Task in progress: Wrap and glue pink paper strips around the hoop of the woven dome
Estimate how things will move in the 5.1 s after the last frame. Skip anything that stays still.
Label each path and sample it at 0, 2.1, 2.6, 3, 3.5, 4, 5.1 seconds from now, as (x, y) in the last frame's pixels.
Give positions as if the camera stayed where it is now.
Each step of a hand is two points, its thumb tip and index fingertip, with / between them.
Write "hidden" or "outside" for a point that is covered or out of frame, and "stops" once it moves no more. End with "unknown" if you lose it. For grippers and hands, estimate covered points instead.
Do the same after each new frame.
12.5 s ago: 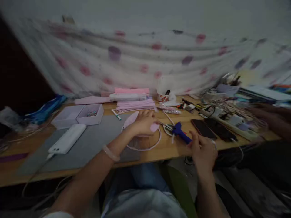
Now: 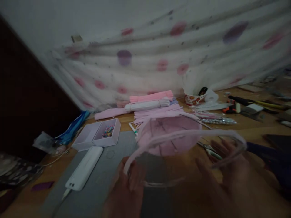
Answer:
pink woven dome with hoop: (169, 136) (173, 168) (173, 168) (173, 168) (175, 165) (175, 168) (174, 169)
left hand: (116, 163)/(137, 169) (138, 176)/(134, 154) (141, 170)/(135, 151) (142, 172)/(134, 151) (140, 169)/(134, 151) (145, 178)/(135, 152) (144, 176)/(136, 155)

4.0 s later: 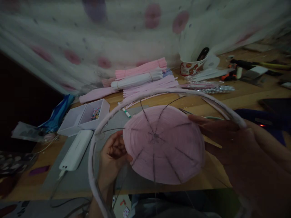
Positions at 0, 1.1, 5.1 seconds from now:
pink woven dome with hoop: (163, 144) (163, 144) (166, 153)
left hand: (134, 155)/(123, 132) (134, 153)/(124, 134) (127, 150)/(130, 137)
right hand: (239, 126)/(205, 126) (227, 126)/(204, 126) (230, 129)/(212, 128)

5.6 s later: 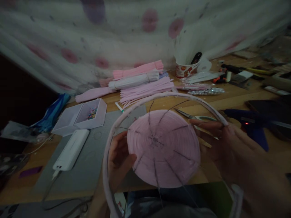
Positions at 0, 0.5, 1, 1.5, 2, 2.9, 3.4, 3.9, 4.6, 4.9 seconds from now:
pink woven dome with hoop: (163, 148) (163, 146) (167, 133) (168, 133) (166, 134) (164, 139) (164, 140) (164, 140) (167, 132) (165, 132)

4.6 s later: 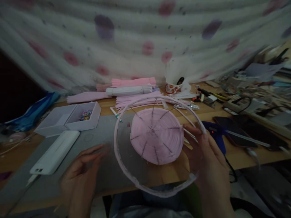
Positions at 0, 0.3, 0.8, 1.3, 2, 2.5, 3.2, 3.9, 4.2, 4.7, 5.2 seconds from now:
pink woven dome with hoop: (156, 136) (155, 135) (155, 132) (146, 133) (125, 123) (121, 114) (132, 123) (136, 124) stops
pink paper strip: hidden hidden hidden hidden hidden hidden hidden hidden (127, 79) (128, 60) (151, 146)
left hand: (104, 151)/(101, 157) (94, 163)/(92, 168) (118, 172)/(123, 153) (154, 184)/(126, 122) (123, 136)/(116, 122) (110, 131)/(103, 110) (114, 128)/(120, 109) (119, 130)/(121, 116) (119, 131)/(121, 116) (105, 130)/(106, 117) (136, 159)/(136, 153)
right hand: (201, 133)/(191, 130) (205, 134)/(193, 131) (221, 146)/(204, 141) (170, 137)/(161, 138) (168, 130)/(165, 121) (194, 135)/(182, 126) (174, 131)/(167, 121) (134, 102)/(134, 98) (133, 87)/(134, 82) (152, 63)/(141, 61) (164, 147)/(166, 149)

